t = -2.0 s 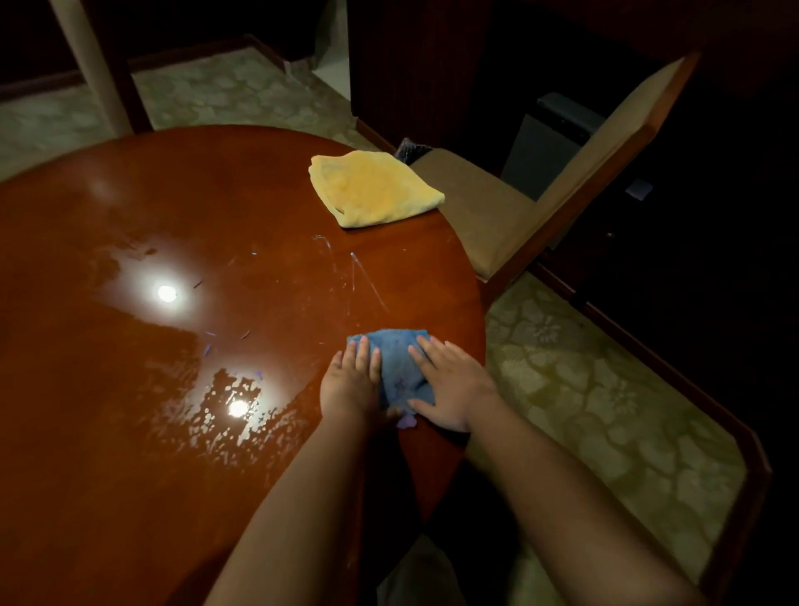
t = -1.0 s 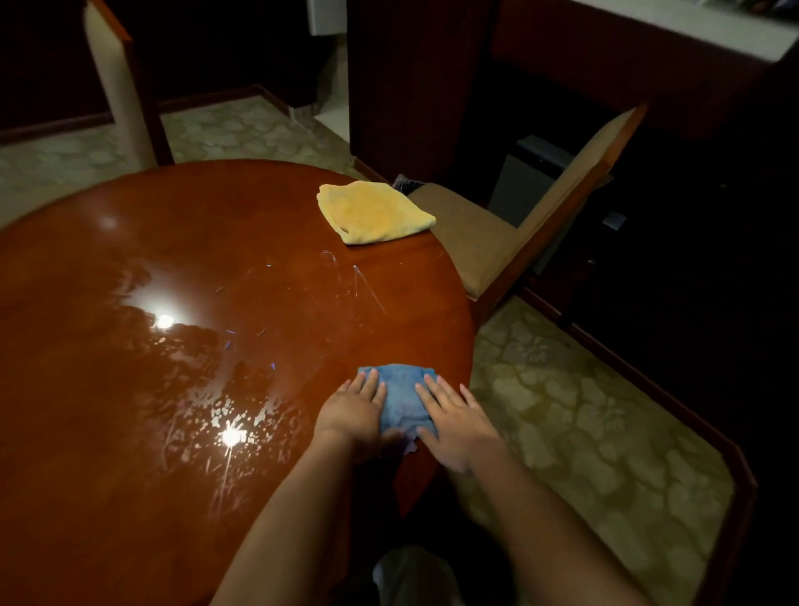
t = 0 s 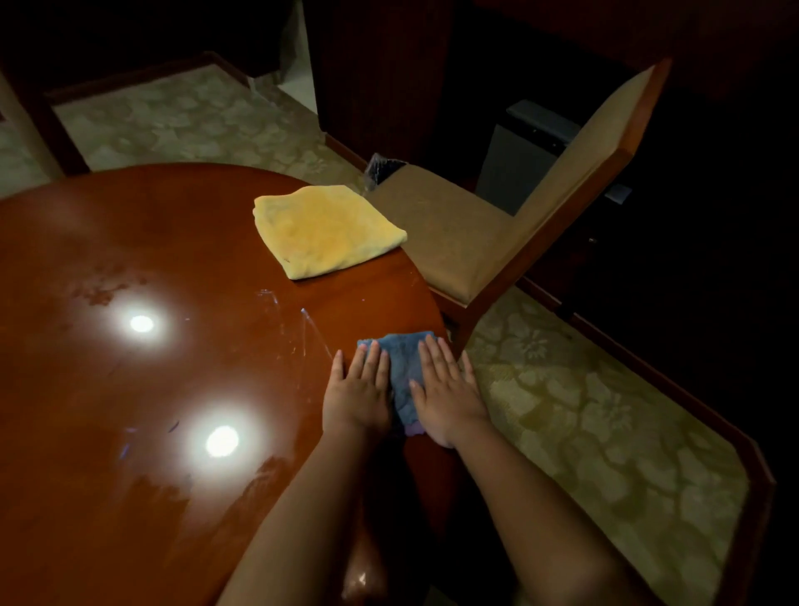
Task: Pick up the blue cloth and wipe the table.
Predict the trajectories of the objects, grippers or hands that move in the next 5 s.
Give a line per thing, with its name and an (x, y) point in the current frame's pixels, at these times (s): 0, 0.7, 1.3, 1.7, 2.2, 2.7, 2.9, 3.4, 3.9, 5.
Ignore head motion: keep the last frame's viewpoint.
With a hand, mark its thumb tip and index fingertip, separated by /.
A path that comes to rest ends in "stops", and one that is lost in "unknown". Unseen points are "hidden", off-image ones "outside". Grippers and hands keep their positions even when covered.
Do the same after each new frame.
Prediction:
blue and purple cloth: (402, 376) (383, 291) (374, 398) (355, 377) (332, 318) (342, 411) (338, 470) (332, 469) (308, 332) (335, 501)
left hand: (392, 380)/(385, 341) (376, 293)/(363, 264) (363, 410)/(351, 362) (354, 397)/(336, 351) (334, 334)/(313, 290) (339, 430)/(319, 373) (328, 491)/(315, 426) (343, 502)/(313, 425) (321, 356)/(286, 303) (324, 529)/(304, 461)
right hand: (413, 376)/(424, 332) (390, 285)/(394, 253) (388, 407)/(395, 353) (358, 371)/(364, 328) (340, 315)/(341, 280) (349, 412)/(360, 365) (340, 481)/(361, 418) (329, 484)/(349, 417) (311, 334)/(319, 295) (336, 507)/(370, 463)

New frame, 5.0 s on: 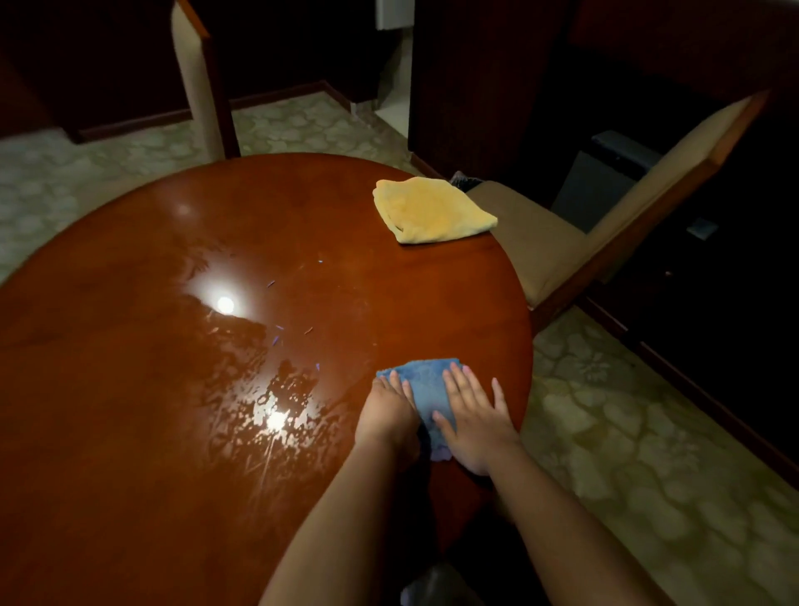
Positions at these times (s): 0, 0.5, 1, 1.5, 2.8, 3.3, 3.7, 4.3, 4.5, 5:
blue and purple cloth: (426, 402) (345, 456) (330, 391) (297, 313) (374, 328) (367, 292) (366, 304) (368, 276) (350, 266) (297, 292)
left hand: (418, 418)/(406, 368) (337, 478)/(317, 419) (327, 414)/(302, 362) (304, 333)/(272, 295) (372, 350)/(352, 304) (363, 305)/(348, 273) (347, 333)/(344, 301) (341, 306)/(345, 273) (332, 304)/(331, 270) (292, 325)/(281, 324)
right hand: (431, 400)/(452, 389) (355, 470)/(367, 404) (338, 400)/(357, 379) (306, 310)/(302, 280) (373, 325)/(386, 294) (376, 292)/(377, 263) (371, 298)/(371, 272) (361, 276)/(369, 248) (345, 268)/(343, 242) (289, 297)/(281, 269)

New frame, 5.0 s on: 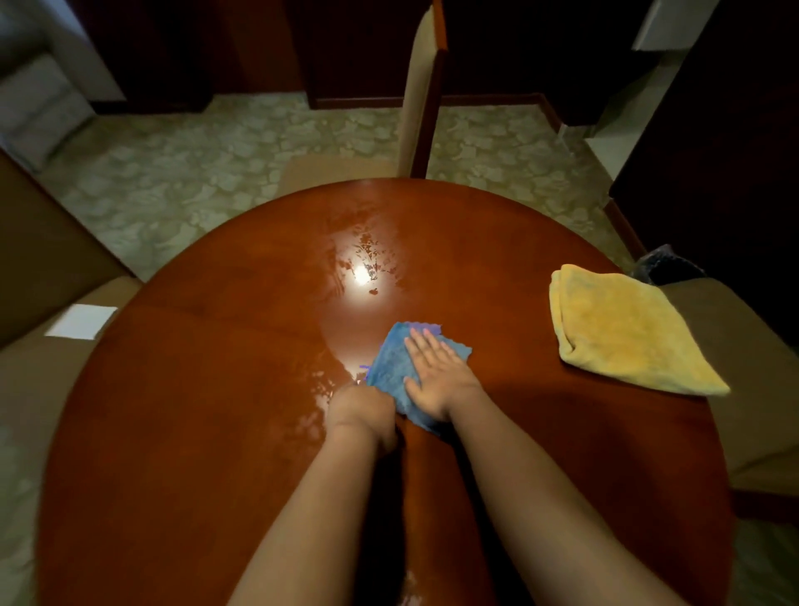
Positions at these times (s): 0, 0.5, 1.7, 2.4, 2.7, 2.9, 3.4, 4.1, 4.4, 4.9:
blue and purple cloth: (415, 371) (374, 461) (364, 393) (358, 395) (360, 417) (362, 444) (351, 415) (359, 373) (357, 371) (342, 483)
left hand: (392, 416)/(383, 401) (324, 496)/(322, 480) (315, 377)/(326, 362) (332, 386)/(341, 381) (316, 440)/(332, 439) (311, 456)/(332, 456) (305, 400)/(320, 368) (336, 349)/(358, 325) (326, 367)/(353, 329) (312, 478)/(332, 427)
right hand: (405, 371)/(410, 332) (346, 468)/(390, 416) (332, 393)/(391, 363) (388, 386)/(393, 334) (396, 416)/(399, 358) (392, 436)/(384, 407) (385, 402)/(389, 398) (354, 348)/(365, 319) (343, 361)/(368, 323) (322, 480)/(356, 441)

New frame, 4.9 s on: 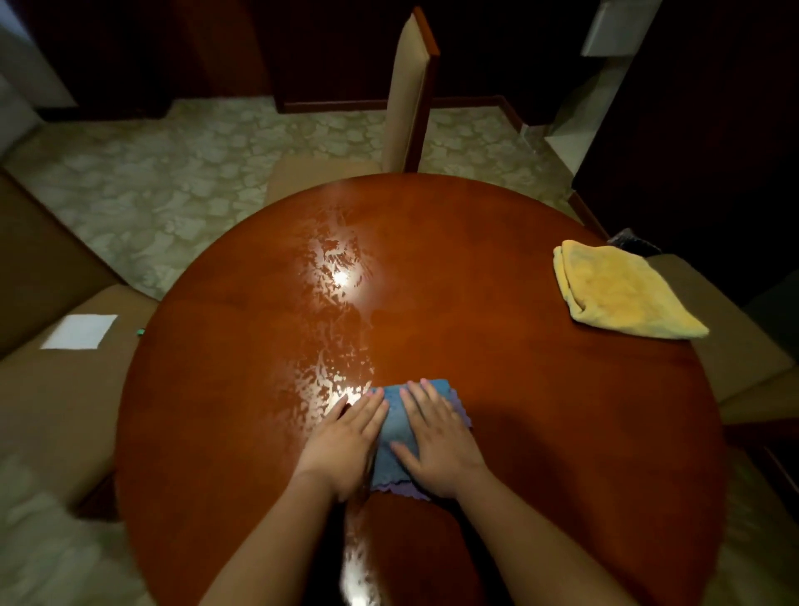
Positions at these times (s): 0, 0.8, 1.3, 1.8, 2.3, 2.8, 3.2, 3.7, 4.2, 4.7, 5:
blue and purple cloth: (406, 437) (305, 494) (270, 406) (278, 569) outside (260, 419) (311, 321) (368, 272) (443, 233) (496, 215) (486, 204)
left hand: (379, 436)/(390, 390) (280, 502)/(281, 446) (248, 405)/(255, 367) (253, 587)/(240, 526) outside/(254, 600) (237, 419)/(240, 378) (294, 321)/(307, 286) (353, 276)/(362, 244) (428, 224)/(443, 205) (478, 207)/(495, 187) (469, 194)/(484, 177)
right hand: (390, 435)/(408, 403) (280, 507)/(310, 448) (247, 419)/(271, 359) outside/(254, 506) outside/(261, 587) (224, 442)/(249, 373) (277, 321)/(316, 283) (345, 267)/(371, 238) (428, 228)/(452, 203) (481, 208)/(505, 188) (470, 197)/(495, 179)

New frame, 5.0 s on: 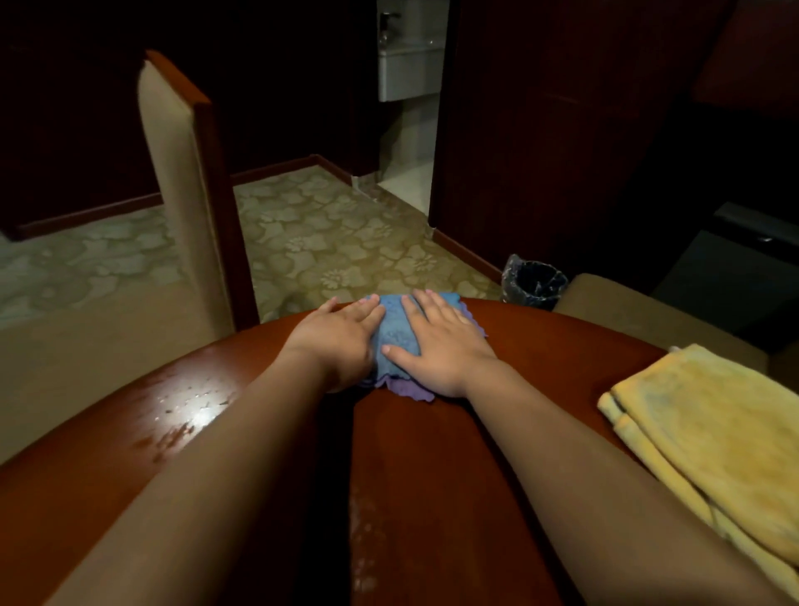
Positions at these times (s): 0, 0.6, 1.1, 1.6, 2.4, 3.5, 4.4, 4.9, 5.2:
blue and purple cloth: (412, 341) (169, 424) outside outside hidden outside hidden hidden hidden
left hand: (375, 335)/(384, 292) (96, 447)/(134, 367) outside unknown
right hand: (381, 343)/(404, 289) (117, 441)/(157, 356) outside unknown

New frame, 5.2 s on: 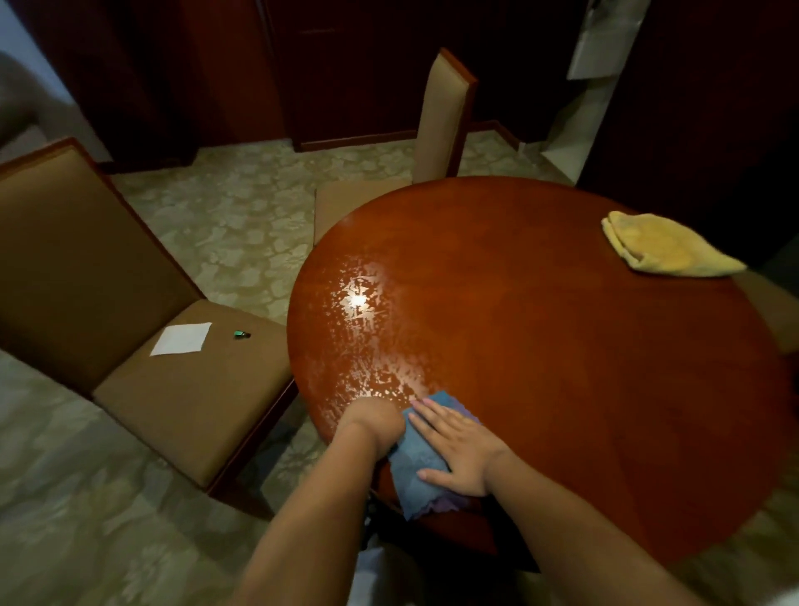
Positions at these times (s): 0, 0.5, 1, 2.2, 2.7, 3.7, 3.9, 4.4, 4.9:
blue and purple cloth: (431, 454) (403, 384) (383, 277) (536, 295) (478, 315) (434, 341) (453, 392) (570, 488) (556, 493)
left hand: (387, 425)/(384, 419) (366, 373)/(363, 370) (360, 273)/(357, 259) (518, 286)/(519, 261) (458, 314)/(457, 286) (414, 343)/(412, 310) (429, 386)/(430, 351) (526, 475)/(543, 425) (516, 469)/(536, 425)
right hand: (414, 473)/(408, 406) (384, 391)/(388, 344) (375, 271)/(372, 251) (516, 292)/(538, 264) (463, 307)/(476, 283) (417, 338)/(429, 308) (438, 393)/(446, 351) (560, 495)/(566, 429) (544, 493)/(567, 432)

